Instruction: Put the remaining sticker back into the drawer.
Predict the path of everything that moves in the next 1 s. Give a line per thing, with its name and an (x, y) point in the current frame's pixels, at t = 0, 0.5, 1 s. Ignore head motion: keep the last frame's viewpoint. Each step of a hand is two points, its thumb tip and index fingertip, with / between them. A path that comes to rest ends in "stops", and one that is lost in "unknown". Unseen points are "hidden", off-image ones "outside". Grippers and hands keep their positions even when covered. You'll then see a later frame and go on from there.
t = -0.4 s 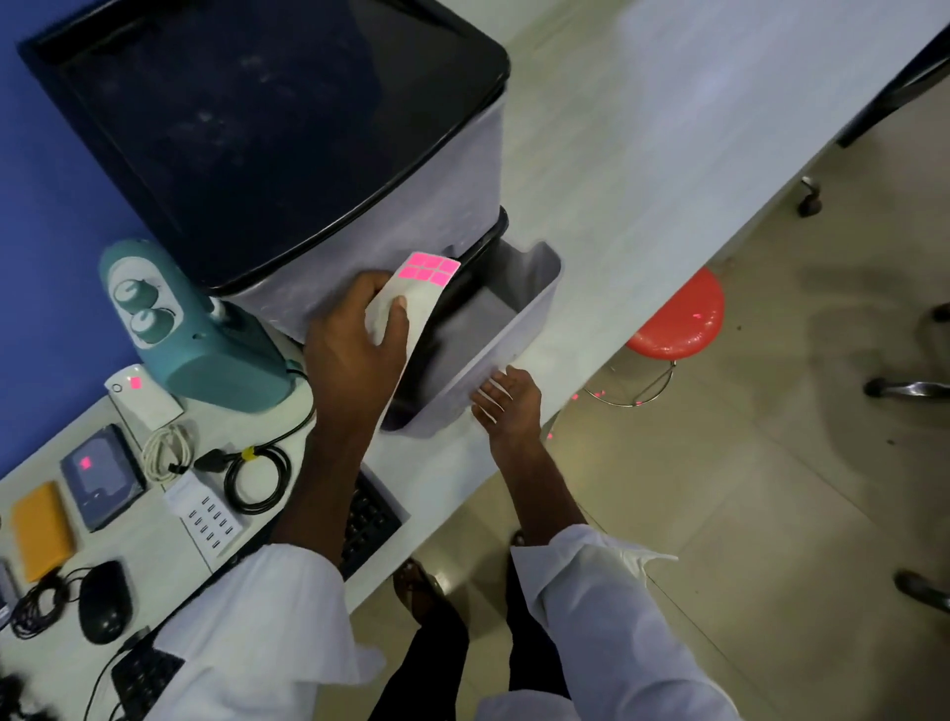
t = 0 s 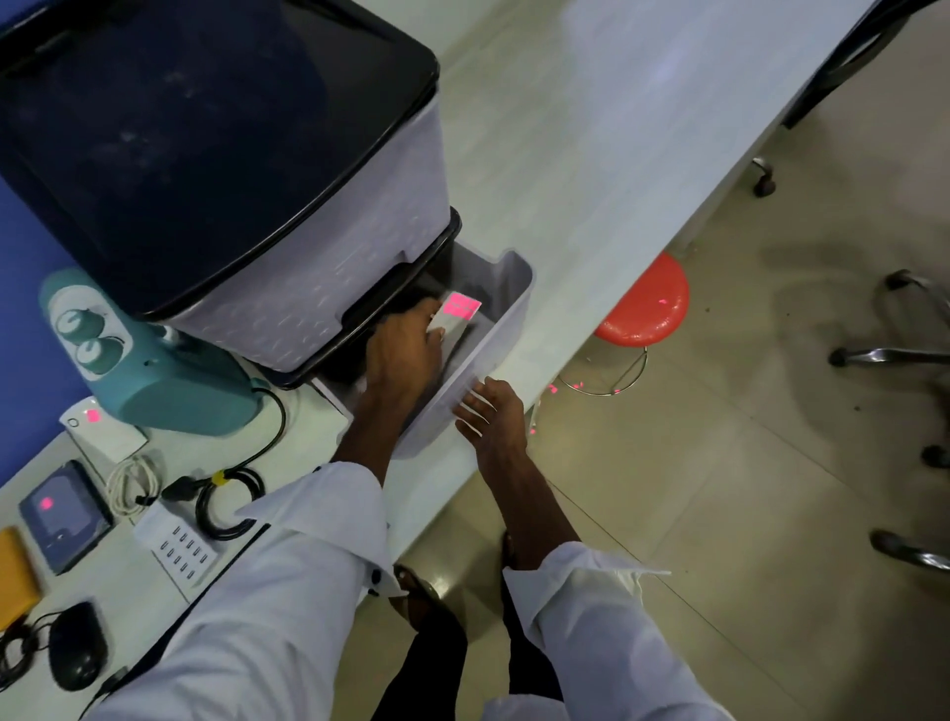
white sheet of pink stickers: (450, 323) (401, 348) (401, 348)
light gray plastic drawer: (453, 349) (455, 348) (434, 312)
left hand: (440, 329)/(436, 314) (384, 332)/(380, 302) (357, 356)/(355, 315)
right hand: (483, 387)/(470, 391) (469, 382)/(473, 385) (425, 363)/(431, 357)

